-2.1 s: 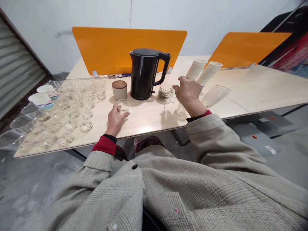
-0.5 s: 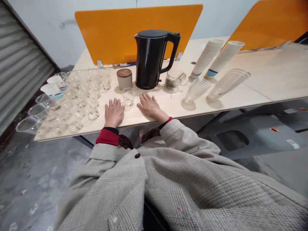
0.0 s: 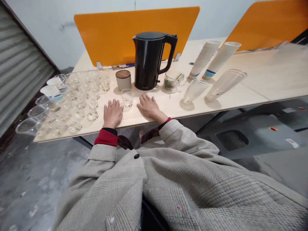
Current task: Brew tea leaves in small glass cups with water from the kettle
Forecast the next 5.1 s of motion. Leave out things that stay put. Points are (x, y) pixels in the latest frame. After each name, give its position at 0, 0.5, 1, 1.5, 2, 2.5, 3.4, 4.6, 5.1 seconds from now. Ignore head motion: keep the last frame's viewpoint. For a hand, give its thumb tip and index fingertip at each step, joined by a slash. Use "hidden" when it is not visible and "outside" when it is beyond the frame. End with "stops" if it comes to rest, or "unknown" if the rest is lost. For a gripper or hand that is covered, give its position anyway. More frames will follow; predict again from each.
small clear cup: (127, 98) (127, 98) (127, 98) (127, 98) (127, 98) (127, 99) (104, 95) (105, 91) (105, 91)
left hand: (121, 107)/(118, 101) (122, 106)/(118, 101) (122, 106)/(118, 101) (122, 106)/(118, 101) (122, 107)/(118, 101) (124, 113)/(119, 108) (126, 116)/(122, 111) (125, 114)/(121, 109) (125, 113)/(122, 109)
right hand: (138, 104)/(140, 97) (138, 104)/(140, 97) (138, 105)/(140, 97) (138, 104)/(140, 97) (138, 105)/(140, 97) (127, 106)/(130, 96) (108, 96)/(111, 94) (198, 87)/(196, 89) (200, 83)/(198, 87)

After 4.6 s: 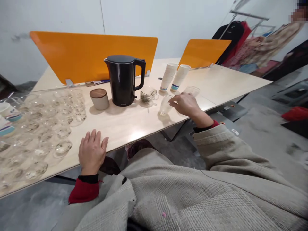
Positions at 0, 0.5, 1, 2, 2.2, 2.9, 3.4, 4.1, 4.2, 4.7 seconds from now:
small clear cup: (168, 100) (169, 99) (136, 102) (105, 119) stops
beige ceramic tea canister: (100, 101) (100, 101) (100, 101) (100, 101) (100, 101) (100, 101) (100, 101) (99, 99) (98, 94) (109, 130)
round wooden lid: (98, 93) (98, 93) (98, 93) (98, 93) (98, 93) (98, 93) (98, 93) (97, 91) (97, 85) (109, 121)
left hand: (106, 138)/(101, 132) (106, 137)/(102, 131) (106, 139)/(101, 133) (108, 139)/(102, 133) (107, 139)/(102, 133) (107, 139)/(101, 133) (108, 139)/(102, 133) (109, 139)/(104, 132) (109, 140)/(104, 133) (107, 144)/(99, 130)
right hand: (170, 103)/(169, 104) (171, 99)/(170, 102) (143, 98)/(140, 103) (116, 111)/(114, 109) (117, 117)/(114, 107) (114, 117)/(110, 105) (107, 101)/(106, 92) (94, 98)/(95, 87) (93, 92)/(95, 80) (106, 133)/(100, 112)

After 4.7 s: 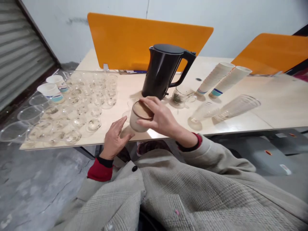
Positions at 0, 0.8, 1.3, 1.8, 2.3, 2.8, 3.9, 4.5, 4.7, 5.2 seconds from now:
beige ceramic tea canister: (140, 119) (135, 125) (140, 124) stops
round wooden lid: (143, 110) (140, 118) (161, 102) (164, 114) stops
long golden teaspoon: (187, 96) (187, 96) (187, 96) (187, 96) (186, 92) (196, 85) (148, 117) (154, 113) (156, 111) (154, 116)
left hand: (133, 132)/(127, 117) (141, 132)/(131, 112) (144, 133)/(131, 115) (144, 132)/(130, 114) (143, 132)/(130, 114) (143, 133)/(130, 114) (146, 135)/(130, 115) stops
right hand: (136, 121)/(136, 99) (132, 126)/(133, 109) (150, 110)/(154, 93) (156, 117)/(162, 106) (187, 91)/(186, 89) (204, 81)/(199, 85) (156, 117)/(150, 119) (169, 108)/(167, 110) (173, 106)/(171, 109) (169, 113)/(166, 114)

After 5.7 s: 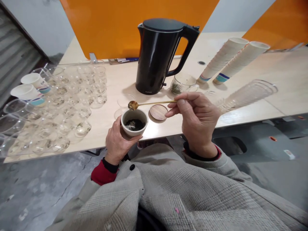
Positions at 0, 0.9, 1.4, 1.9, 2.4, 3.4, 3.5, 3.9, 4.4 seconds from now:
beige ceramic tea canister: (134, 124) (134, 124) (134, 124) (133, 124) (132, 123) (133, 123) (133, 123) (141, 127) (137, 130)
round wooden lid: (158, 112) (158, 112) (158, 112) (158, 112) (158, 112) (158, 113) (156, 114) (156, 115) (133, 129)
long golden teaspoon: (153, 103) (138, 100) (138, 99) (140, 96) (208, 68) (187, 84) stops
left hand: (140, 135)/(122, 116) (139, 135)/(122, 115) (139, 135)/(122, 115) (139, 134)/(122, 115) (138, 133)/(122, 115) (139, 133)/(122, 115) (140, 134)/(122, 116) (147, 137)/(129, 118) (148, 136)/(131, 118)
right hand: (180, 98)/(175, 101) (154, 104)/(143, 103) (154, 102)/(144, 101) (158, 96)/(151, 96) (232, 69)/(227, 69) (157, 113)/(161, 100) (150, 119)/(154, 105) (152, 121)/(151, 99) (133, 139)/(132, 113)

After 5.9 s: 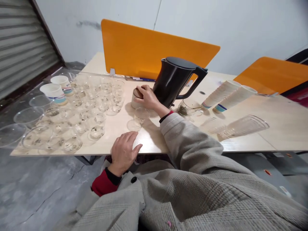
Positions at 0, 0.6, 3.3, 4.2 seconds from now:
black electric kettle: (172, 82) (172, 82) hidden (208, 124)
left hand: (140, 143)/(138, 133) (140, 142)/(139, 133) (141, 130)/(133, 117) (201, 152)/(175, 123)

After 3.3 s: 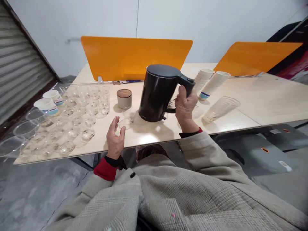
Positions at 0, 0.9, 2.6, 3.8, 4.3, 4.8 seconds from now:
black electric kettle: hidden (173, 111) (161, 110) (160, 110) (159, 110) (164, 105)
left hand: (125, 127)/(118, 117) (174, 136)/(155, 116) (166, 130)/(157, 118) (165, 130)/(157, 119) (165, 130)/(157, 120) (166, 126)/(152, 112)

